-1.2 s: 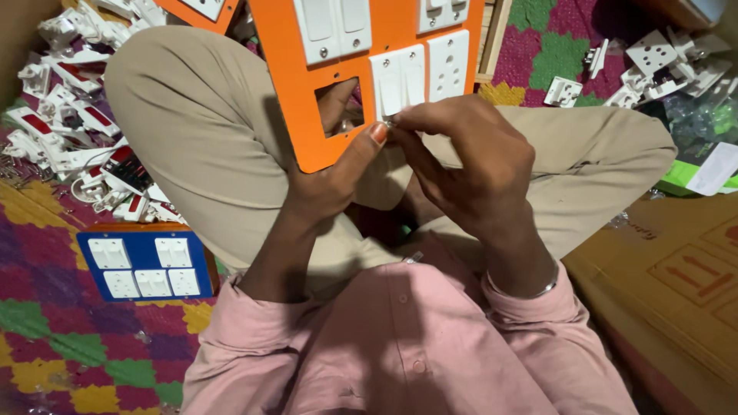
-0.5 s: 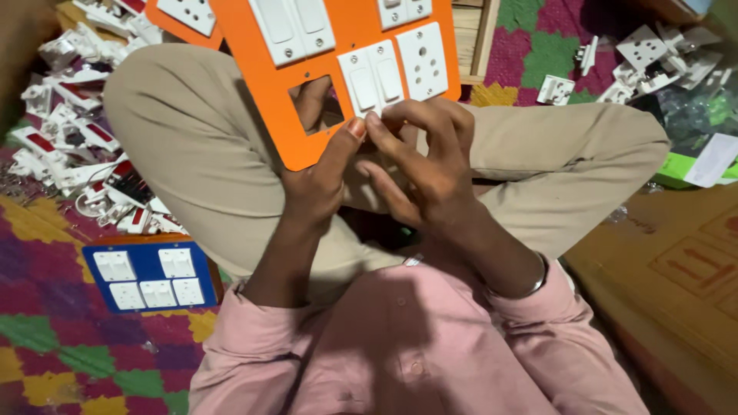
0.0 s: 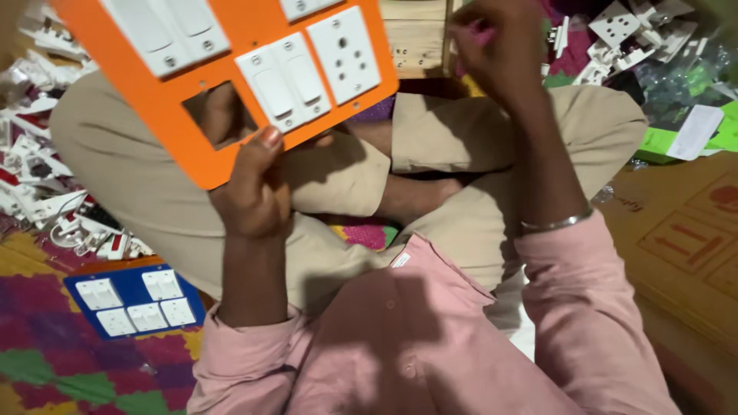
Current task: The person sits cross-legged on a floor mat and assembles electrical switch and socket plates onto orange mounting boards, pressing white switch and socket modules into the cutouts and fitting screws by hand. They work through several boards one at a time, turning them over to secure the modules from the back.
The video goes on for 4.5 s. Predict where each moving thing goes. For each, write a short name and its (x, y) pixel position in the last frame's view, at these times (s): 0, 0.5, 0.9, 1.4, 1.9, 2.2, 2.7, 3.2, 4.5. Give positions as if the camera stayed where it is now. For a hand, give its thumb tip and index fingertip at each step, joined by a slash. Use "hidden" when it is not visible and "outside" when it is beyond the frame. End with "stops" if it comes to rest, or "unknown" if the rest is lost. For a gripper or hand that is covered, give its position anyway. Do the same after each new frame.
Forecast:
orange switchboard with white switches and an empty cutout: (236, 48) (358, 49) (398, 87) (432, 54) (309, 43) (290, 38) (345, 46) (360, 49) (361, 57)
left hand: (271, 136)/(244, 78) (368, 166)/(359, 150) (372, 185)/(396, 163) (382, 148)/(405, 100) (265, 100)/(246, 39) (247, 102)/(220, 40) (295, 112)/(279, 41) (310, 118)/(300, 54) (305, 119)/(303, 55)
right hand: (450, 19)/(457, 12) (468, 48)/(441, 61) (508, 46)/(490, 73) outside/(489, 10) (435, 25)/(435, 18) (403, 58)/(404, 55) (407, 58)/(417, 54) (362, 69)/(369, 48) (354, 97)/(378, 62)

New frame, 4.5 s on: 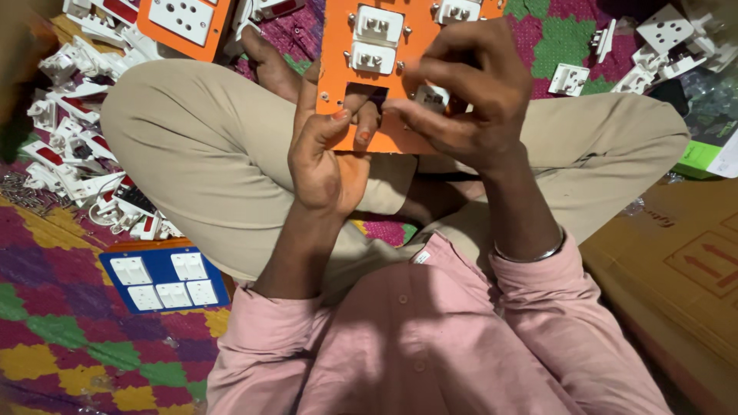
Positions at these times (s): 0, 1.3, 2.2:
orange switchboard with white switches and an empty cutout: (401, 60) (391, 54) (346, 49)
left hand: (341, 120)/(342, 55) (330, 109)/(328, 43) (299, 109)/(292, 54)
right hand: (392, 102)/(420, 69) (407, 97)/(435, 62) (478, 14)/(484, 10)

